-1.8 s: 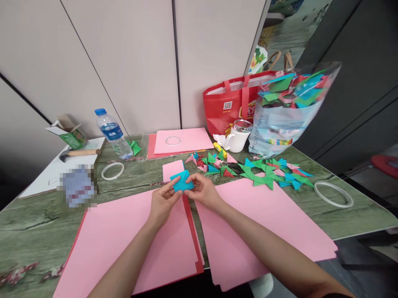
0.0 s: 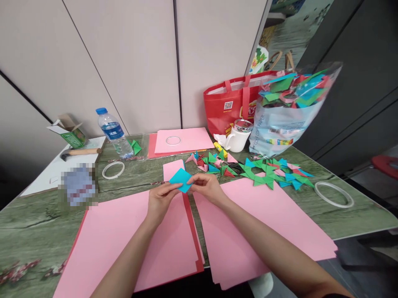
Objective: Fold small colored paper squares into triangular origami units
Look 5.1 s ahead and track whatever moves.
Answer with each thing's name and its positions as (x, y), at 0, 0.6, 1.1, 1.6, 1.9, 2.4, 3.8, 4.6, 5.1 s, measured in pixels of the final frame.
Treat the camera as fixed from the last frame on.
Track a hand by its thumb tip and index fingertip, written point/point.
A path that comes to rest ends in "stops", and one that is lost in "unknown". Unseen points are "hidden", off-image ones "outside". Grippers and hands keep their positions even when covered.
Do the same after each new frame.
left hand: (180, 189)/(183, 185) (182, 190)/(182, 185) (182, 189)/(182, 188) (183, 189)/(181, 187) (182, 188)/(179, 183) (182, 187)/(171, 173) (181, 188)/(178, 183) stops
right hand: (188, 188)/(188, 184) (187, 190)/(188, 184) (186, 189)/(188, 188) (186, 187)/(188, 188) (186, 187)/(188, 186) (186, 188)/(196, 179) (183, 197)/(182, 187) (187, 186)/(191, 180) (184, 194)/(183, 182)

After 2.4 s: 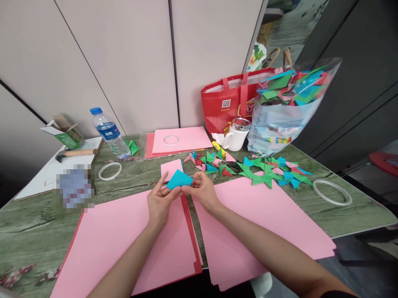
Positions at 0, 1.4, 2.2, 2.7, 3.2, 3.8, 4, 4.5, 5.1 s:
blue origami paper: (179, 179) (178, 185) (180, 187) (180, 185) (179, 187) (177, 191) (177, 192) (179, 192) (180, 188)
left hand: (180, 188)/(168, 174) (179, 189)/(175, 184) (181, 189)/(178, 182) (179, 190)/(176, 180) (178, 188)/(175, 186) (180, 187)/(179, 191) (180, 187)/(181, 192) (181, 188)/(181, 194) (182, 192)/(176, 187)
right hand: (183, 189)/(194, 180) (181, 198)/(180, 188) (184, 187)/(189, 180) (182, 194)/(181, 182) (182, 190)/(179, 186) (181, 191)/(184, 193) (181, 191)/(184, 194) (181, 191)/(182, 189) (182, 191)/(180, 185)

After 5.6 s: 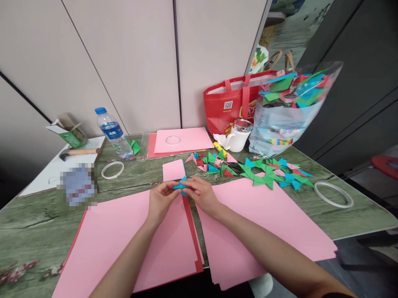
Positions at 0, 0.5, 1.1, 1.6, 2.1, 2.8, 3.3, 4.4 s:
blue origami paper: (181, 186) (183, 188) (183, 188) (180, 188) (180, 190) (184, 196) (183, 189) hidden
small pink paper square: (173, 170) (173, 170) (173, 170) (173, 170) (173, 170) (173, 170) (173, 170) (179, 178)
left hand: (182, 190)/(179, 185) (182, 189)/(180, 188) (182, 187)/(182, 191) (182, 188)/(181, 193) (183, 190)/(182, 193) (186, 189)/(183, 198) (182, 187)/(181, 192) (167, 183)/(174, 183)
right hand: (184, 190)/(179, 183) (185, 188)/(182, 189) (182, 193)/(183, 188) (182, 195)/(183, 192) (184, 197)/(186, 194) (183, 191)/(185, 190) (180, 195)/(185, 198) (187, 185)/(189, 167)

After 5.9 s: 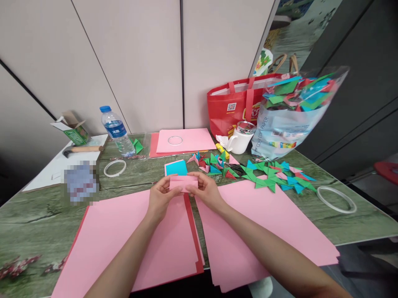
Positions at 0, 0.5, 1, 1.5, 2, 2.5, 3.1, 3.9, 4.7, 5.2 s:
small pink paper square: (183, 184) (183, 186) (184, 187) (185, 189) (184, 189) (184, 189) (184, 190) (184, 190) (187, 193) (188, 189)
left hand: (182, 188)/(178, 175) (181, 186)/(178, 182) (183, 188)/(180, 185) (181, 185)/(182, 184) (181, 185)/(181, 185) (179, 184)/(180, 184) (179, 184)/(180, 184) (181, 185)/(179, 186) (186, 198)/(189, 188) (187, 193)/(186, 186)
right hand: (188, 188)/(187, 175) (187, 188)/(188, 181) (188, 187)/(188, 183) (187, 188)/(186, 187) (188, 187)/(186, 189) (188, 187)/(186, 187) (188, 187)/(187, 189) (188, 187)/(188, 189) (189, 189)/(191, 188) (187, 197)/(186, 181)

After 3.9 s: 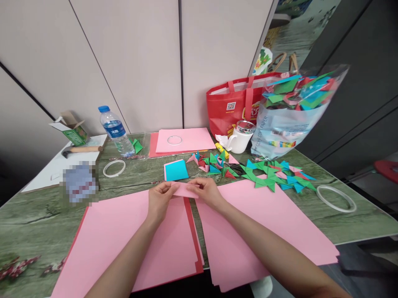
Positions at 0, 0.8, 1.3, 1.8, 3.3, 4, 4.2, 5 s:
small pink paper square: (183, 190) (186, 192) (187, 188) (186, 188) (183, 189) (183, 185) (184, 180) (180, 185)
left hand: (180, 185)/(179, 185) (186, 198)/(188, 188) (186, 193)/(185, 186) (186, 194)/(184, 185) (182, 193)/(182, 183) (181, 194)/(183, 175) (179, 188)/(177, 172) (182, 187)/(176, 171)
right hand: (187, 187)/(187, 189) (188, 189)/(191, 188) (187, 197)/(185, 180) (189, 196)/(186, 181) (189, 193)/(186, 188) (193, 189)/(189, 181) (194, 182)/(195, 167) (184, 196)/(184, 178)

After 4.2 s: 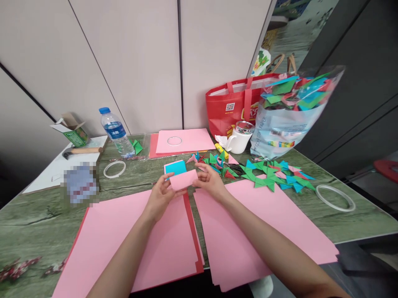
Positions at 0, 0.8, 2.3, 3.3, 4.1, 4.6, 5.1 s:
small pink paper square: (183, 180) (180, 185) (181, 184) (184, 190) stops
left hand: (179, 188)/(177, 173) (182, 187)/(176, 172) (177, 186)/(181, 180) (185, 191)/(184, 183) stops
right hand: (194, 183)/(195, 168) (184, 196)/(184, 179) (187, 191)/(187, 190) (187, 189)/(189, 184) stops

